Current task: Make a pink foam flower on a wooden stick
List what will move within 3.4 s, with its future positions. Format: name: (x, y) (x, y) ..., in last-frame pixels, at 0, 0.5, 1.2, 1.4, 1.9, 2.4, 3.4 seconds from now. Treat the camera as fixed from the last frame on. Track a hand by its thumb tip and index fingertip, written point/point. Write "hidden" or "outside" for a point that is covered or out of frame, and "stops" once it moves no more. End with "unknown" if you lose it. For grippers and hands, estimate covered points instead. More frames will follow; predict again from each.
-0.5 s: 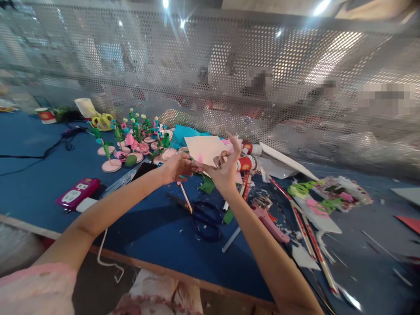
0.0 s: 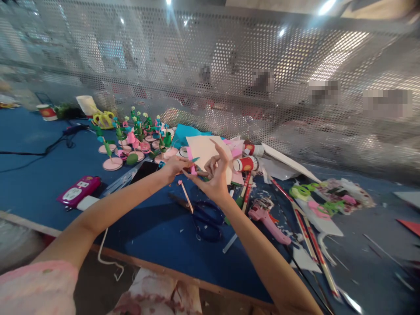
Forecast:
pink foam strip rolled into a flower bud: (191, 161) (201, 162) (203, 187) (199, 185) (208, 180) (207, 169) (199, 170)
left hand: (200, 162)/(193, 166) (198, 164)/(201, 168) (202, 181)/(210, 183) (200, 180)/(206, 182) (204, 165)/(203, 168) (194, 165)/(197, 166) (199, 173)/(202, 154)
right hand: (191, 173)/(212, 144) (215, 157)/(216, 143) (210, 157)/(212, 148) (204, 164)/(209, 152) (208, 161)/(231, 139) (209, 158)/(220, 143) (224, 150)/(214, 142)

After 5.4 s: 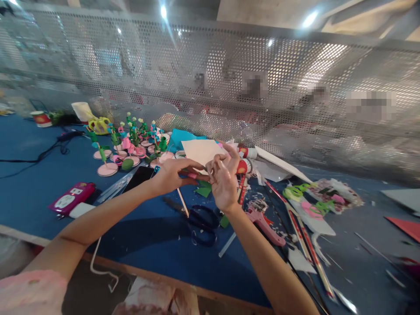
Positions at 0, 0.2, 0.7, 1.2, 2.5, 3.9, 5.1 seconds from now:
left hand: (199, 182)/(203, 170) (185, 175)/(194, 171) (198, 180)/(205, 175) (189, 178)/(198, 173) (196, 183)/(203, 168) (196, 182)/(187, 176) (198, 178)/(196, 178)
right hand: (218, 161)/(221, 145) (224, 161)/(219, 146) (217, 159)/(220, 147) (216, 162)/(214, 150) (215, 161)/(214, 149) (192, 171)/(214, 145) (232, 157)/(223, 145)

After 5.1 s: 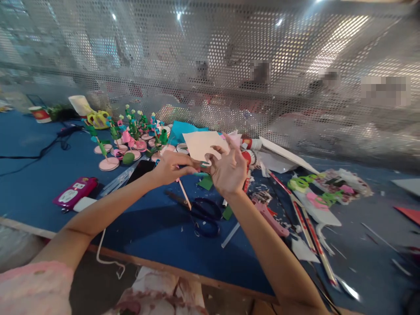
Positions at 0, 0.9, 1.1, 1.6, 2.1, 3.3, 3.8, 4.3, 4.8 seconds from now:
left hand: (200, 171)/(197, 171) (192, 179)/(191, 184) (192, 174)/(191, 174) (189, 170)/(189, 173) (191, 180)/(193, 180) (189, 177)/(190, 177) (189, 195)/(189, 190) (188, 186)/(183, 184) (187, 179)/(188, 179)
right hand: (236, 147)/(226, 136) (202, 174)/(208, 147) (220, 159)/(218, 141) (229, 151)/(211, 149) (197, 171)/(202, 149) (206, 159)/(209, 146) (181, 205)/(182, 166) (174, 232)/(167, 180) (186, 181)/(191, 154)

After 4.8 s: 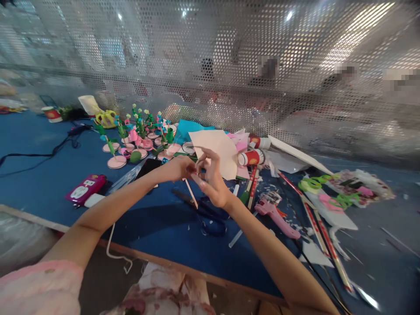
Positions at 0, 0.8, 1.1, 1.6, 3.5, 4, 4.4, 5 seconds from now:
left hand: (194, 177)/(194, 178) (199, 165)/(202, 165) (200, 164)/(204, 164) (202, 163)/(206, 161) unknown
right hand: (194, 179)/(199, 153) (230, 157)/(216, 154) (229, 158)/(218, 156) (237, 150)/(224, 152) unknown

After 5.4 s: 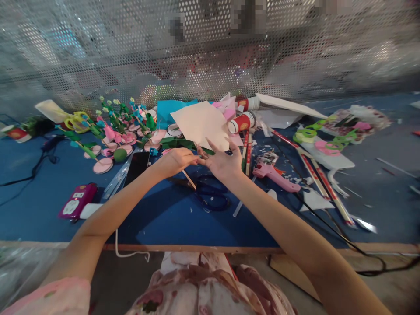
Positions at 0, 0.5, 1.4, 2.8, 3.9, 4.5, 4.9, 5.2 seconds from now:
pink foam strip rolled into a flower bud: hidden hidden (196, 156) (191, 144) (197, 151) (195, 155) (187, 162) (184, 166)
left hand: (195, 162)/(197, 160) (194, 161)/(193, 161) (201, 161)/(198, 153) (193, 147)/(189, 141) (197, 155)/(198, 143) (192, 153)/(192, 149) (188, 168)/(187, 155) (182, 172)/(176, 152)
right hand: (227, 139)/(209, 138) (228, 138)/(208, 135) (225, 137)/(212, 135) (212, 138)/(215, 139) (198, 150)/(202, 147) (195, 152)/(201, 149) (188, 165)/(190, 160) (190, 169)/(186, 163)

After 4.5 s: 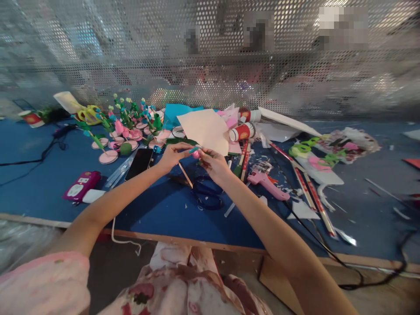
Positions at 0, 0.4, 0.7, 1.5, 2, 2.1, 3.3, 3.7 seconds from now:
pink foam strip rolled into a flower bud: (196, 155) (188, 161) (185, 164) (187, 173) (185, 175) (185, 175) (189, 183) (190, 180)
left hand: (193, 152)/(194, 149) (188, 165)/(189, 154) (182, 169)/(179, 150) (185, 175)/(190, 157) (186, 179)/(190, 159) (186, 181)/(190, 159) (187, 188)/(195, 172) (179, 180)/(184, 160)
right hand: (196, 152)/(202, 151) (189, 163)/(191, 159) (189, 168)/(187, 162) (189, 172)/(187, 168) (183, 171)/(187, 168) (183, 172)/(187, 168) (185, 181)/(188, 178) (185, 178)/(189, 177)

